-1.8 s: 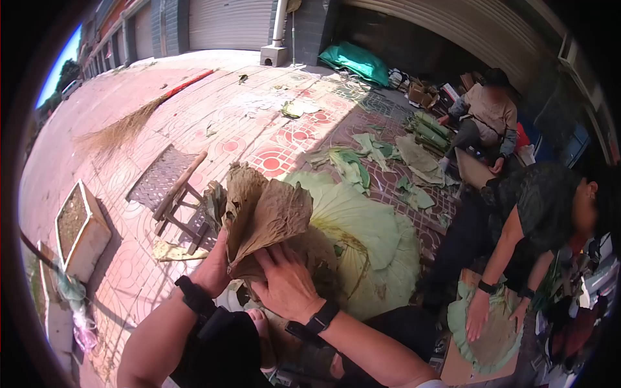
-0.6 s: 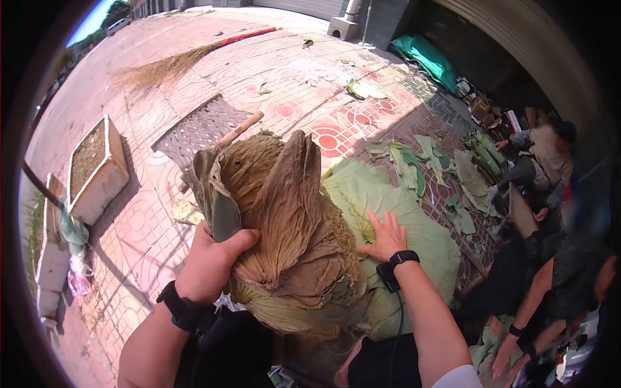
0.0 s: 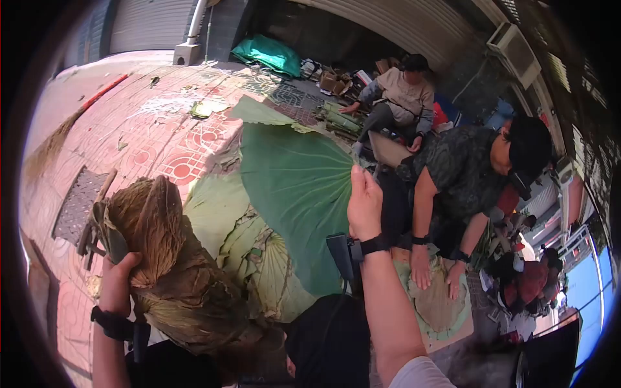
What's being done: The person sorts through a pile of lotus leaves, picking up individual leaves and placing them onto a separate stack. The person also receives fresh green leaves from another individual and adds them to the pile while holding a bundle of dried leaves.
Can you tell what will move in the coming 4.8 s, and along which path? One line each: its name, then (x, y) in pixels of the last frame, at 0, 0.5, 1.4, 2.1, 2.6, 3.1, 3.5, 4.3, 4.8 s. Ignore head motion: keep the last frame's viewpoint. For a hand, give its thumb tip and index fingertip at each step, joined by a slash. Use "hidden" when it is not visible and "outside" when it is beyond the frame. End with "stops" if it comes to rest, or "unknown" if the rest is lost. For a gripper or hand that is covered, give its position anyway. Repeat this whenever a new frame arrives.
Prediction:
bundle of dried lotus leaves: (175, 267) (219, 267) (235, 266) (216, 250) (217, 240) (217, 241) (215, 249) (245, 249) (249, 266)
fresh green lotus leaf: (296, 194) (409, 292) (430, 328) (436, 306) stops
left hand: (135, 256)/(136, 244) (172, 248)/(171, 236) (197, 247)/(197, 239) (217, 238)/(221, 233) (217, 240)/(223, 237) (219, 246)/(220, 250) (225, 247)/(227, 254) (245, 254)/(246, 245) (229, 253)/(225, 245)
right hand: (357, 168)/(350, 181) (481, 325)/(470, 316) (482, 278)/(480, 285) (246, 269)/(237, 229) (232, 229)/(268, 199) (258, 239)/(252, 243) (230, 247)/(234, 237) (240, 241)/(251, 215) (429, 255)/(419, 252)

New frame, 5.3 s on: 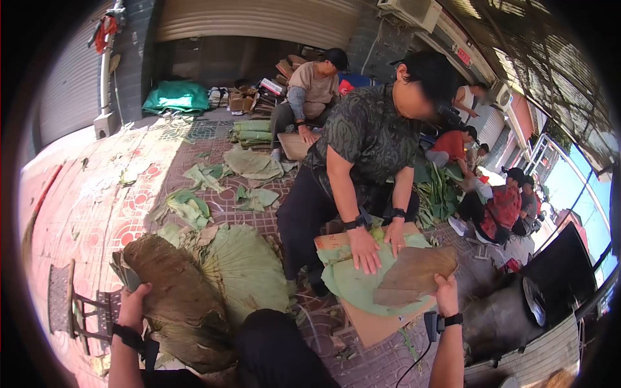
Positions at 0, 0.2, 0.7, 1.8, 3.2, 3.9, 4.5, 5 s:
bundle of dried lotus leaves: (175, 296) (176, 293) (171, 291) (140, 302) (115, 309) (156, 308) (151, 306) (137, 298)
dried brown lotus leaf: (415, 275) (421, 275) (400, 251) (391, 262) (391, 262) (391, 262) (391, 262) hidden
fresh green lotus leaf: (243, 272) (243, 272) (243, 272) (243, 272) (249, 245) (452, 293) (425, 301) (340, 308)
left hand: (149, 287)/(150, 281) (146, 286)/(145, 281) (143, 288)/(144, 282) (120, 299)/(122, 292) (99, 306)/(100, 302) (117, 293)/(116, 286) (117, 298)/(116, 290) (126, 291)/(128, 289)
right hand: (438, 274)/(435, 270) (434, 270)/(434, 264) (398, 257)/(402, 241) (206, 258)/(207, 244) (291, 223)/(292, 200) (496, 304)/(503, 288) (435, 248)/(444, 236) (410, 248)/(422, 239)

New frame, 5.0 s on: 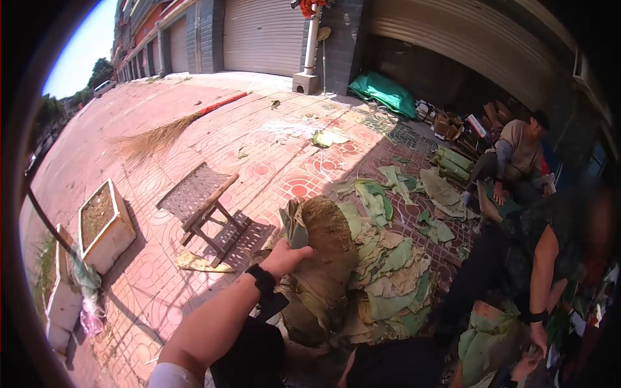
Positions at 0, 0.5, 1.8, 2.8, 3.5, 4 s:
bundle of dried lotus leaves: (318, 262) (324, 249) (325, 268) (320, 274) (318, 274) (324, 273)
dried gray-green lotus leaf: hidden hidden (370, 268) (423, 297) (464, 299) (531, 368)
left hand: (314, 251)/(312, 248) (327, 245)/(327, 249) (325, 258)/(328, 254) (308, 252)/(313, 246) (308, 249)/(313, 243) (298, 244)/(304, 238)
right hand: (532, 353)/(543, 351) (325, 289)/(344, 240) (378, 257)/(374, 247) (466, 273)/(463, 265) (525, 282)/(523, 270) (568, 347)/(573, 344)

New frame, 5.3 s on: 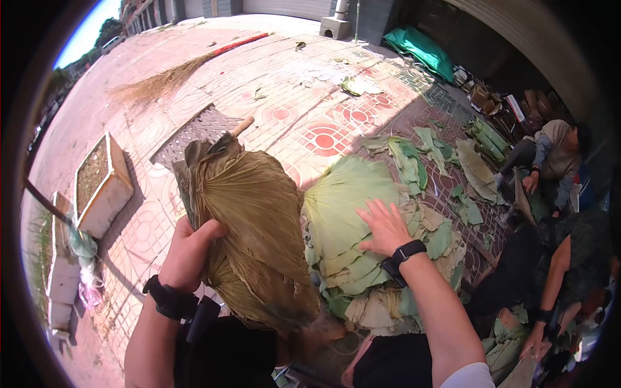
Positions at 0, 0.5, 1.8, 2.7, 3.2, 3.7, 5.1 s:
bundle of dried lotus leaves: (250, 233) (265, 230) (322, 251) (372, 289) (385, 281) (382, 274) (383, 280)
fresh green lotus leaf: (349, 209) (349, 209) (434, 253) outside hidden hidden outside
left hand: (221, 228)/(228, 217) (234, 228)/(243, 217) (307, 242)/(317, 230) (345, 261)/(350, 236) (363, 251)/(357, 230) (353, 242)/(350, 225) (371, 258)/(377, 244)
right hand: (366, 244)/(362, 209) (383, 224)/(379, 221) (385, 240)/(404, 217) unknown

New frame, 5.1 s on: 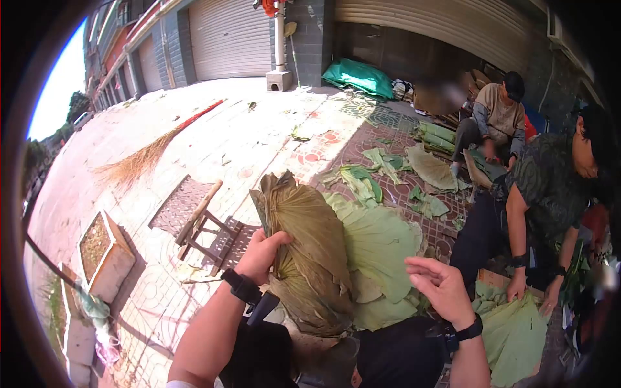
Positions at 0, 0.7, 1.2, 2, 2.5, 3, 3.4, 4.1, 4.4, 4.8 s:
bundle of dried lotus leaves: (306, 252) (304, 245) (301, 262) (325, 267) (323, 269) (307, 260) (266, 251) (230, 244) (241, 250) (289, 256)
dried gray-green lotus leaf: hidden hidden (389, 232) (533, 324) (528, 335) (539, 333) (531, 331) stops
fresh green lotus leaf: (378, 242) (378, 242) (378, 242) (378, 242) (378, 242) (378, 242) (378, 242) (366, 235) (399, 206) (522, 304)
left hand: (289, 237)/(296, 231) (306, 246)/(311, 233) (289, 246)/(293, 234) (296, 248)/(299, 235) (296, 251)/(297, 235) (290, 245)/(294, 236) (246, 243)/(247, 230) (220, 243)/(223, 233) (230, 244)/(235, 234) (264, 241)/(268, 229)
right hand: (412, 279)/(409, 261) (317, 248)/(340, 214) (420, 239)/(421, 222) (526, 355)/(533, 345) (522, 354)/(527, 350) (541, 332)/(542, 327) (415, 240)/(411, 224) (333, 238)/(344, 224) (433, 212)/(432, 203) (548, 347)/(552, 333)

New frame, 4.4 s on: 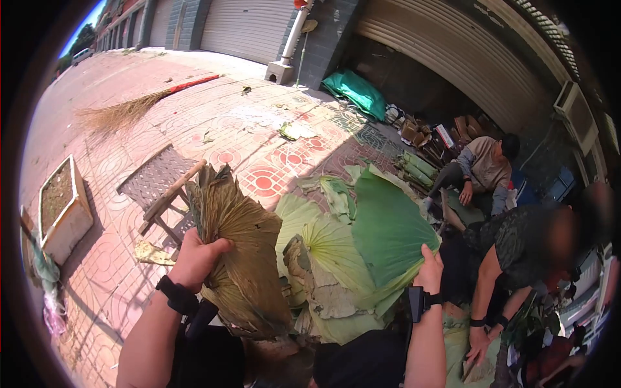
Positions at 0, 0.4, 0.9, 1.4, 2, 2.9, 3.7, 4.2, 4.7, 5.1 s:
bundle of dried lotus leaves: (241, 252) (292, 267) (304, 273) (301, 270) (298, 269) (296, 271) (286, 270) (296, 258) (293, 263) (301, 272)
fresh green lotus leaf: (388, 233) (486, 337) outside outside (513, 382) (511, 367) (474, 346) stops
dried gray-green lotus leaf: hidden hidden hidden hidden hidden hidden hidden hidden (330, 277) (404, 273)
left hand: (229, 244)/(235, 233) (271, 249)/(274, 235) (285, 245)/(284, 231) (280, 246)/(279, 231) (277, 244)/(272, 229) (277, 246)/(278, 234) (282, 250)/(284, 239) (313, 269)/(313, 252) (301, 264)/(304, 251) (289, 259)/(291, 246)
right hand: (424, 247)/(423, 238) (507, 373)/(510, 363) outside outside outside (513, 373)/(518, 371) (496, 318)/(506, 303) (298, 283)/(313, 244) (332, 265)/(334, 244) (448, 288)/(447, 283)

